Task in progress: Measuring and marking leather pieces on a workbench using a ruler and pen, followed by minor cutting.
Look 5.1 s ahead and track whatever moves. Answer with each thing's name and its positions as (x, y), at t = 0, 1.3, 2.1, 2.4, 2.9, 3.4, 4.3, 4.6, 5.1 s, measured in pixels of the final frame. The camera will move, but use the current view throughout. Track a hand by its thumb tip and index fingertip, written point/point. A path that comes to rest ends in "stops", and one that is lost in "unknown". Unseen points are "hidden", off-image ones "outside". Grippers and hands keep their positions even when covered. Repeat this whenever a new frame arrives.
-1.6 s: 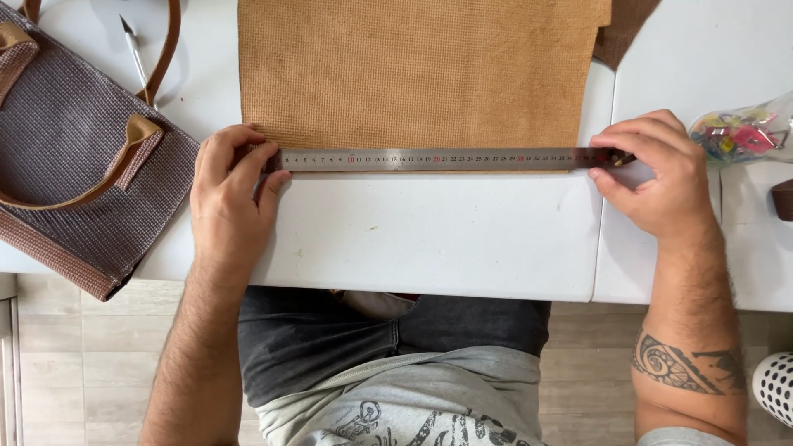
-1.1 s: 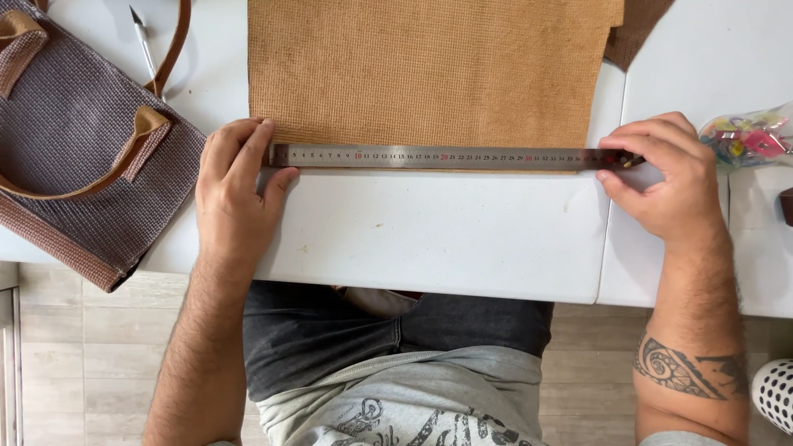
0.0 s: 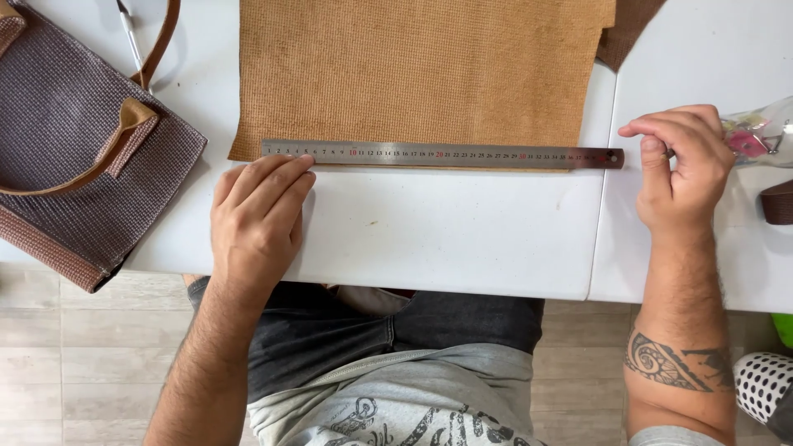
steel ruler: (442, 155) (444, 154) (433, 155) (427, 154) (425, 155) (419, 154) (422, 156) (422, 156) (432, 158)
black pen: (669, 152) (666, 154) (381, 61) (352, 59) (306, 102) (304, 106) (302, 110) (364, 113) (426, 123)
left hand: (296, 178)/(313, 177) (301, 175)/(314, 176) (374, 218)/(325, 156) (374, 215)/(323, 156) (375, 218)/(325, 155) (372, 217)/(323, 158) (373, 215)/(326, 160) (369, 209)/(323, 152) (379, 204)/(348, 152)
right hand: (650, 130)/(627, 133) (641, 133)/(623, 125) (357, 85)/(375, 47) (341, 47)/(324, 32) (265, 122)/(268, 121) (266, 124)/(270, 123) (267, 125)/(272, 130) (325, 127)/(330, 132) (384, 134)/(392, 136)

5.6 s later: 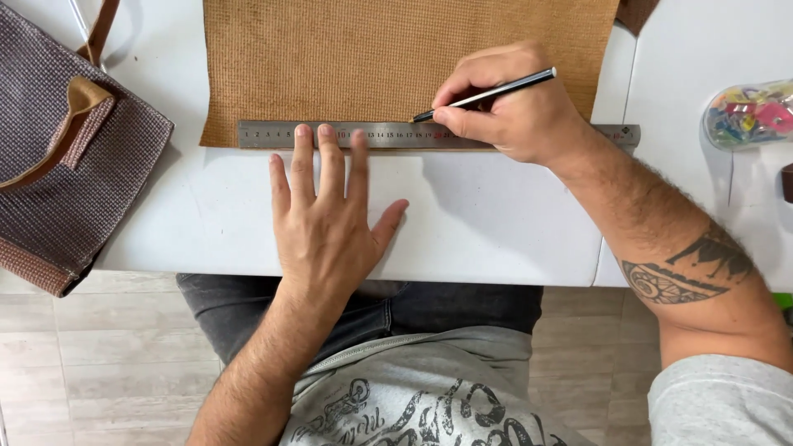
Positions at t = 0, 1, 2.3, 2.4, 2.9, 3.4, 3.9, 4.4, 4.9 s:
black pen: (483, 95) (536, 106) (539, 106) (540, 106) (541, 108) (539, 107) (544, 107) stops
left hand: (404, 197)/(359, 133) (414, 194)/(388, 131) stops
right hand: (431, 110)/(439, 114) (483, 116)/(490, 116) (482, 120)/(487, 117) (484, 120)/(488, 117) (486, 119)/(491, 117) stops

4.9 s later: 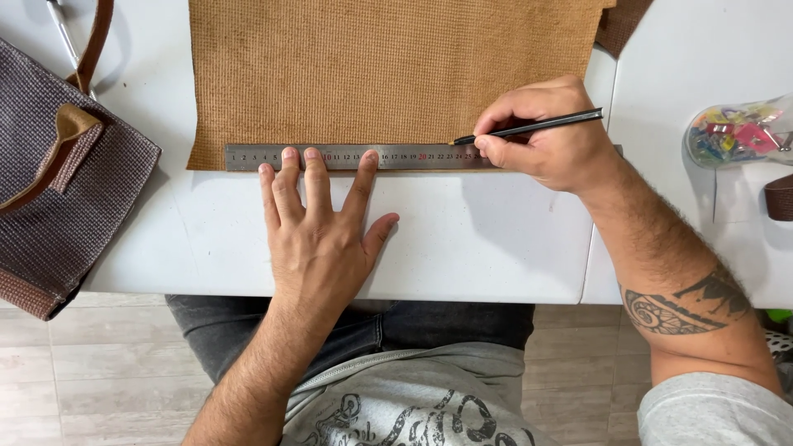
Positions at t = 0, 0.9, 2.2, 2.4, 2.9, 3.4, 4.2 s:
steel ruler: (424, 157) (423, 155) (430, 158) (433, 165) (442, 169) (459, 146) outside
black pen: (527, 128) (522, 128) (645, 169) (663, 176) (672, 185) (696, 185) (713, 193)
left hand: (400, 211)/(371, 155) (399, 211)/(370, 154) (351, 190)/(345, 151) (317, 167)/(341, 145) (330, 155)/(342, 157) (314, 144)/(343, 134) (291, 77)/(282, 77)
right hand: (473, 140)/(476, 137) (471, 140)/(476, 136) (634, 175)/(653, 160) (665, 191)/(677, 173) (675, 197)/(683, 176) (697, 200)/(700, 180) (709, 202)/(718, 198)

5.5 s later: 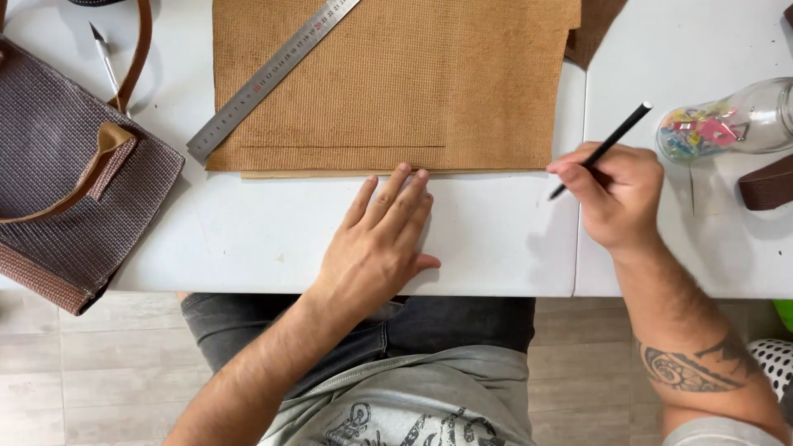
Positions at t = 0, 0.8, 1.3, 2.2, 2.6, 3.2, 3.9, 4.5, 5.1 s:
steel ruler: (320, 25) (320, 25) (331, 27) (329, 30) (340, 46) (329, 47) stops
black pen: (600, 151) (527, 138) (532, 124) (522, 112) (522, 137) (513, 145) (513, 149) (515, 159) (513, 162)
left hand: (439, 263)/(426, 197) (418, 222)/(410, 180) (281, 80)/(284, 46) (250, 170)/(249, 128) (294, 181)/(298, 141) (437, 222)/(426, 176) stops
right hand: (566, 162)/(554, 171) (479, 143)/(482, 144) (491, 133)/(487, 134) (482, 112)/(473, 115) (471, 139)/(474, 137) (464, 145)/(470, 149) (464, 148)/(470, 151) (464, 158)/(470, 161) (464, 159)/(470, 162)

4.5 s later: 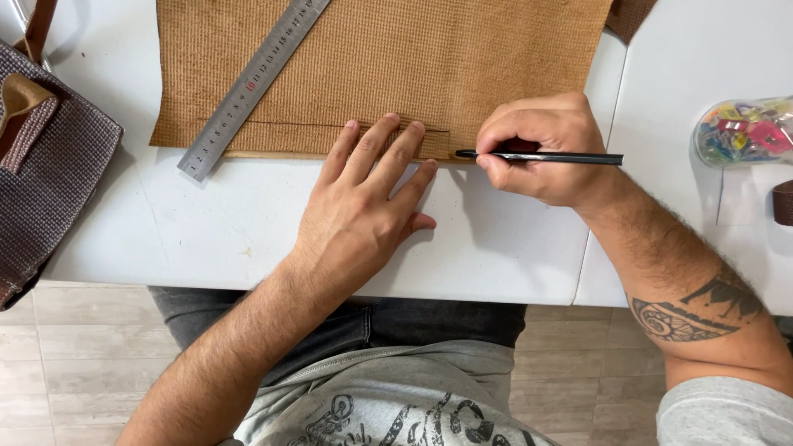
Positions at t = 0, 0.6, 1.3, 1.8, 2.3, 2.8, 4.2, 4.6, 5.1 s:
black pen: (538, 156) (536, 160) (533, 154) (534, 143) (536, 160) (580, 120) (510, 147) (491, 166) (291, 140)
tan textured leather sheet: (378, 55) (378, 55) (378, 55) (378, 55) (378, 55) (378, 55) (366, 29) (364, 39) (333, 32)
left hand: (440, 219)/(430, 163) (443, 219)/(429, 164) (436, 214)/(429, 165) (440, 214)/(428, 165) (432, 211)/(431, 165) (345, 159)/(323, 108) (177, 133)/(172, 93) (210, 141)/(208, 130) (226, 148)/(213, 143)
right hand: (476, 149)/(483, 154) (476, 151)/(483, 155) (475, 150)/(482, 154) (477, 134)/(484, 140) (478, 153)/(485, 159) (514, 119)/(522, 123) (463, 159)/(470, 121) (430, 160)/(403, 115) (230, 155)/(235, 151)

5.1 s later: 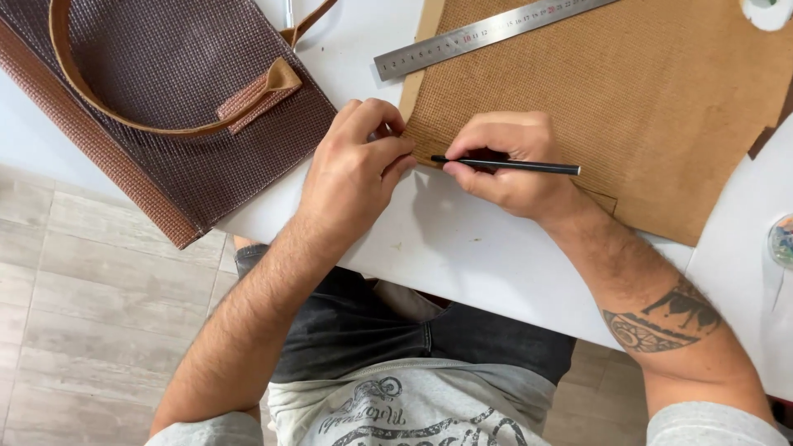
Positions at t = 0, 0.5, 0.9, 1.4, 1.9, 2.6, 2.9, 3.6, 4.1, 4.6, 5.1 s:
black pen: (503, 164) (494, 176) (491, 180) (497, 172) (495, 172) (497, 165) (496, 166) (499, 167) (497, 165) (492, 177) (504, 147)
right hand: (440, 163)/(446, 161) (442, 165)/(445, 166) (440, 166)/(443, 171) (446, 154)/(449, 160) (445, 155)/(449, 163) (447, 145)/(450, 153) (448, 146)/(450, 154) (451, 143)/(453, 151) (449, 141)/(452, 149) (439, 161)/(442, 168) (462, 140)/(462, 133)

